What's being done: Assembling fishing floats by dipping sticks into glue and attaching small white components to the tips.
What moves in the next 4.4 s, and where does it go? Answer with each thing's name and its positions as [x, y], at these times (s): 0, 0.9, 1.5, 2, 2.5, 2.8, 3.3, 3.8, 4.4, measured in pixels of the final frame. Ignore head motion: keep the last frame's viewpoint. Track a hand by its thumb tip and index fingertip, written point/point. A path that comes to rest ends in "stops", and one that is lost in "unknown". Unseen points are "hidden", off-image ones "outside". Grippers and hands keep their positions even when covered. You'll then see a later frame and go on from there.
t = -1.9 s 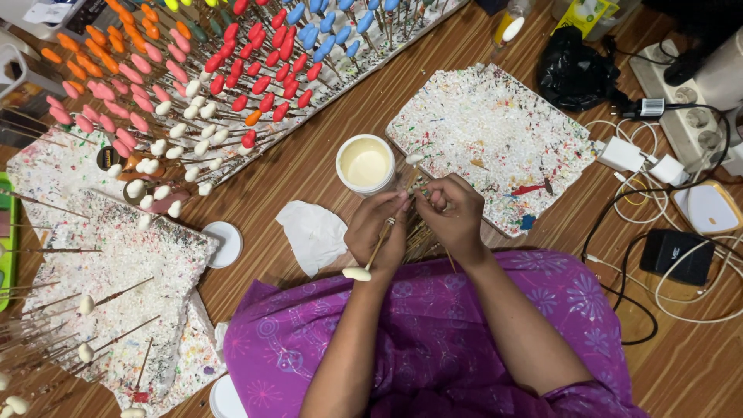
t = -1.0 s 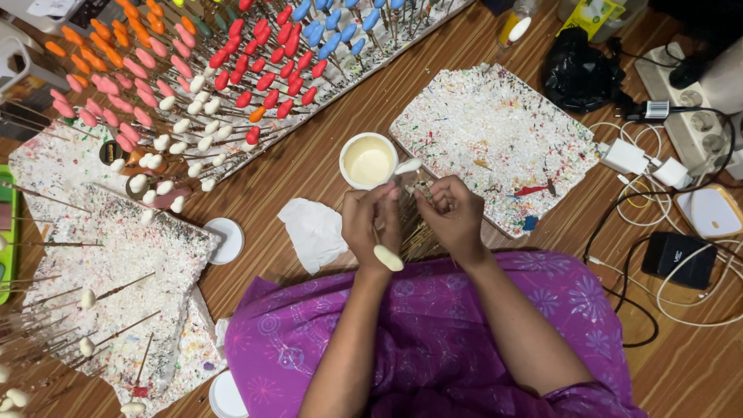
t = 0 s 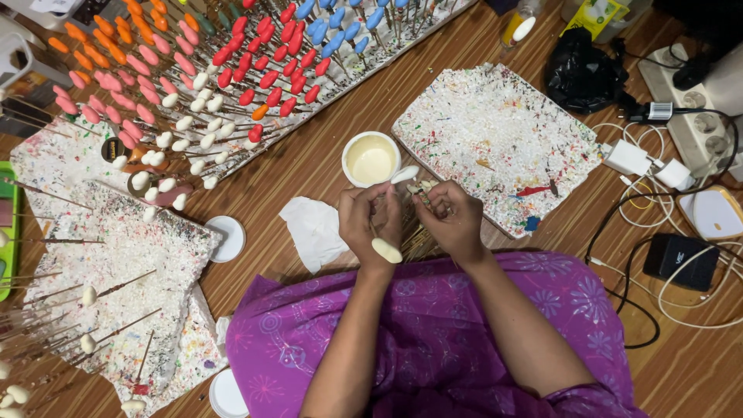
fishing float with cream oval head: [387, 250] [383, 249] [356, 206] [319, 199] [290, 241] [280, 241] [320, 254] stops
left hand: [389, 187]/[386, 184] [385, 194]/[382, 194] [363, 187]/[342, 178] [338, 208]/[365, 194] [331, 247]/[367, 221] [327, 237]/[359, 216] [367, 223]/[383, 208] stops

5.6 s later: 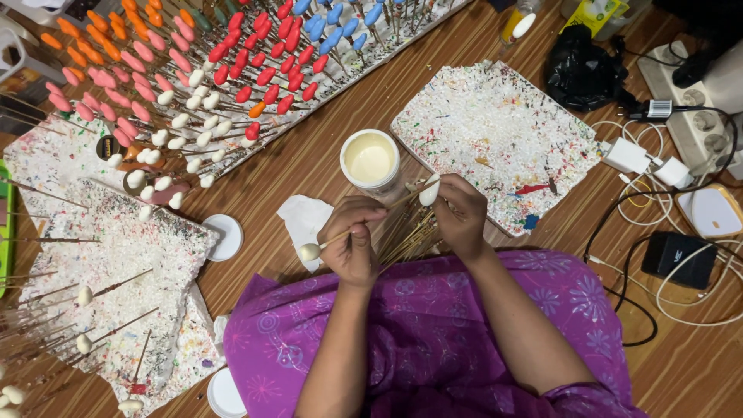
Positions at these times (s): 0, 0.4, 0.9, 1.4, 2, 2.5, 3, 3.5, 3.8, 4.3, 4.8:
fishing float with cream oval head: [309, 252] [308, 251] [302, 256] [309, 255] [307, 253] [372, 207] [373, 197] [372, 199] [379, 192] [403, 182] [428, 172]
fishing float with white oval head: [430, 190] [429, 191] [433, 185] [435, 167] [441, 164] [586, 100] [564, 42] [548, 25] [548, 23] [564, 44] [564, 44]
left hand: [357, 227]/[383, 214] [353, 225]/[380, 212] [348, 227]/[372, 214] [354, 224]/[378, 209] [350, 214]/[367, 199] [399, 179]/[408, 174] [404, 169]/[414, 165] [406, 171]/[416, 168] [410, 173]/[418, 171] [417, 179]/[420, 188] [410, 185]/[416, 176]
right hand: [427, 189]/[424, 192] [427, 188]/[423, 192] [426, 189]/[421, 187] [422, 189]/[424, 187] [424, 185]/[430, 181] [535, 109]/[545, 101] [524, 63]/[524, 65] [516, 54]/[513, 65] [514, 53]/[512, 62] [496, 126]/[508, 112] [454, 174]/[458, 161]

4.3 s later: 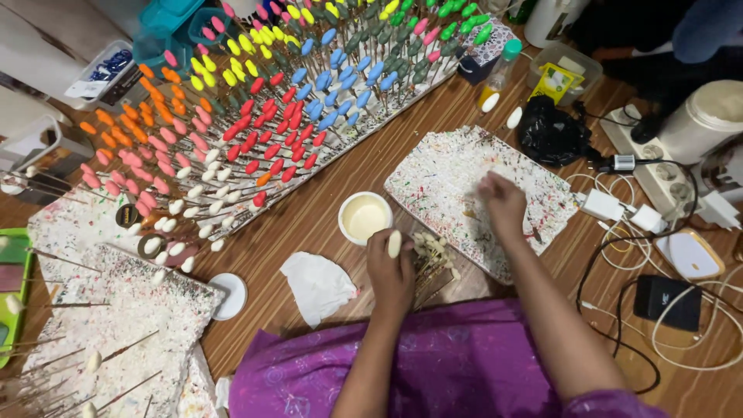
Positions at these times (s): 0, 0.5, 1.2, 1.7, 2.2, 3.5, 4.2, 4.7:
fishing float with cream oval head: [395, 244] [416, 235] [369, 214] [371, 222] hidden hidden [369, 222] [376, 217]
left hand: [407, 241]/[410, 248] [400, 247]/[405, 238] [331, 246]/[343, 232] [348, 221]/[354, 225] [373, 215]/[374, 222] [370, 212]/[371, 218] [335, 238]/[341, 233] [350, 256]/[350, 243]
right hand: [478, 187]/[489, 174] [444, 233]/[446, 221] [448, 223]/[447, 212] [445, 225]/[443, 214] [445, 223]/[443, 212] [447, 225]/[444, 211] [447, 227]/[444, 213] [398, 248]/[395, 241]

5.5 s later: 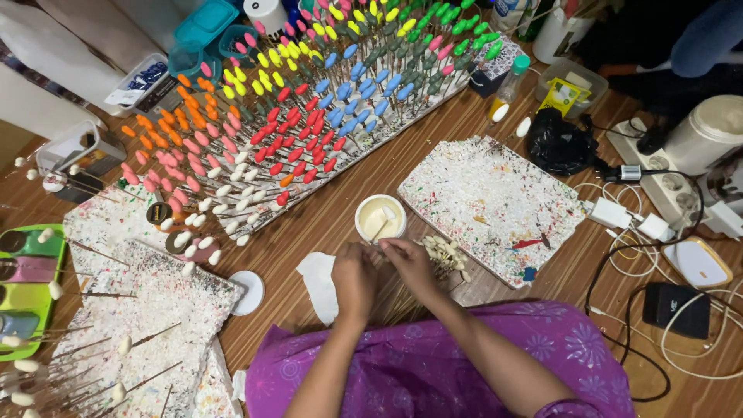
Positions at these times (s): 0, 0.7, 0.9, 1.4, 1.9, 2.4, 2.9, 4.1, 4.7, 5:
left hand: [365, 258]/[369, 259] [372, 264]/[367, 258] [361, 263]/[359, 265] [370, 259]/[373, 239] [371, 265]/[372, 252] [370, 260]/[371, 253] stops
right hand: [383, 246]/[382, 242] [379, 244]/[375, 246] [379, 244]/[376, 245] [385, 251]/[380, 246] [403, 241]/[400, 235] [404, 236]/[404, 222] [398, 242]/[398, 230] [402, 239]/[402, 225] stops

